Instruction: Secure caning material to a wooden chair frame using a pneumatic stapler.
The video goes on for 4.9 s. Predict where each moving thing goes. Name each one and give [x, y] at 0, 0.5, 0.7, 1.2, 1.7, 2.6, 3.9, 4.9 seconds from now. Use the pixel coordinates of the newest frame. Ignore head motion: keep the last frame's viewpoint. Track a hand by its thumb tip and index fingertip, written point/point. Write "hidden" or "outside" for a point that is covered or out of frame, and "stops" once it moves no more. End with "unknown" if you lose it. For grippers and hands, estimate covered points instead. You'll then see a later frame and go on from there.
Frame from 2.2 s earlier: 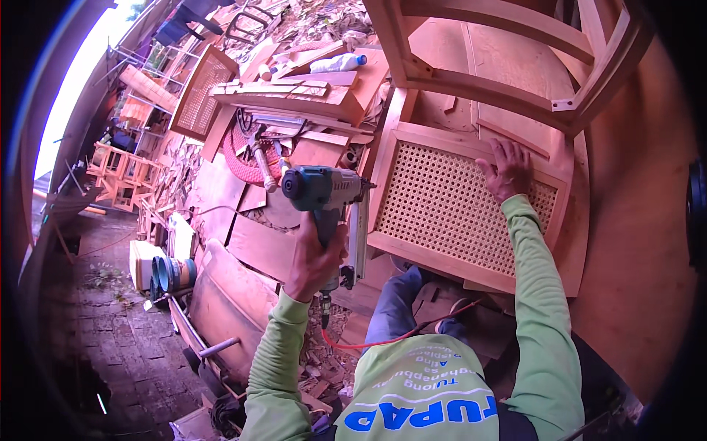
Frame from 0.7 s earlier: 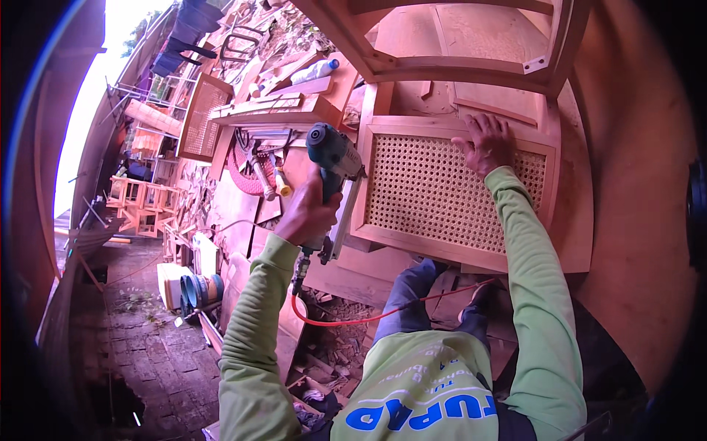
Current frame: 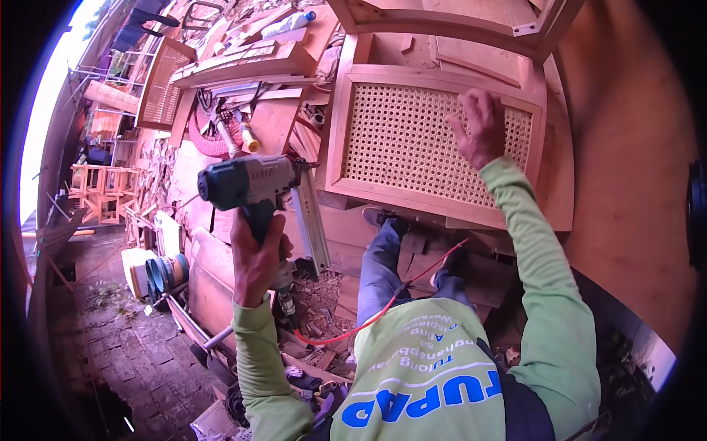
teal and grey pneumatic stapler: [256, 194] [291, 224] [300, 223] [292, 226] [308, 218] [292, 215] [347, 140] [338, 136]
thin wooden strip: [477, 69] [477, 69] [477, 69] [477, 69] [477, 69] [479, 74] [454, 144] [449, 146]
left hand: [281, 217]/[270, 203] [312, 254]/[301, 239] [319, 254]/[311, 237] [314, 256]/[303, 244] [326, 254]/[318, 238] [300, 235]/[299, 219] [347, 156]/[329, 152] [454, 122]/[439, 116]
right hand: [447, 120]/[458, 97] [408, 214]/[419, 192] [409, 213]/[420, 193] [407, 213]/[417, 190] [446, 163]/[453, 155] [493, 82]/[497, 79] [451, 158]/[458, 156] [446, 157]/[450, 154]

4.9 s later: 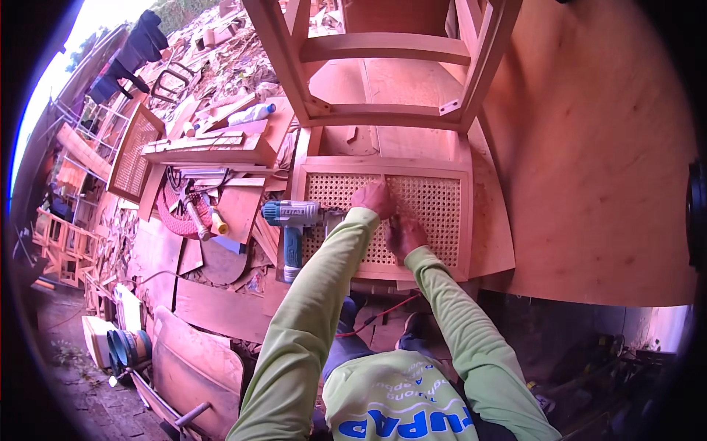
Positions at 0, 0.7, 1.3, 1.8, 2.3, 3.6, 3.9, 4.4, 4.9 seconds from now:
teal and grey pneumatic stapler: [295, 220] [295, 220] [295, 220] [295, 220] [295, 220] [302, 195] [319, 165] [332, 156] [341, 156]
left hand: [392, 196]/[379, 193] [385, 198]/[378, 200] [394, 203]/[386, 200] [386, 187]/[376, 181] [294, 256]/[277, 245] [320, 224]/[316, 218] [332, 197]/[325, 182] [343, 187]/[335, 180] [346, 187]/[339, 177]
right hand: [388, 228]/[392, 225] [385, 255]/[398, 262] [391, 255]/[403, 258] [389, 232]/[399, 244] [390, 230]/[397, 249] [380, 228]/[388, 243] [378, 228]/[385, 237] [378, 228]/[387, 231] [378, 228]/[385, 237]

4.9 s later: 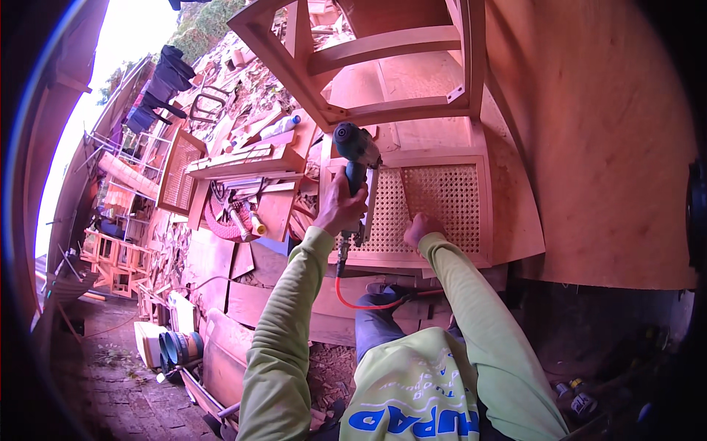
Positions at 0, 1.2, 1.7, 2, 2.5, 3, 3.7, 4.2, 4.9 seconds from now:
teal and grey pneumatic stapler: [357, 157] [393, 148] [406, 145] [414, 144] [368, 153] [339, 234] [347, 237] [355, 228] [350, 255]
left hand: [364, 185]/[358, 176] [387, 184]/[388, 169] [397, 178]/[397, 164] [396, 176]/[404, 150] [374, 191]/[369, 175] [348, 266]/[344, 251] [353, 269]/[347, 256] [357, 263]/[349, 253] [358, 289]/[354, 269]
right hand: [407, 222]/[416, 230] [401, 224]/[410, 226] [405, 229]/[410, 224] [405, 228]/[410, 224] [404, 227]/[412, 228] [406, 223]/[413, 225] [406, 224]/[413, 225] [405, 226]/[414, 225] [414, 224]/[405, 206]

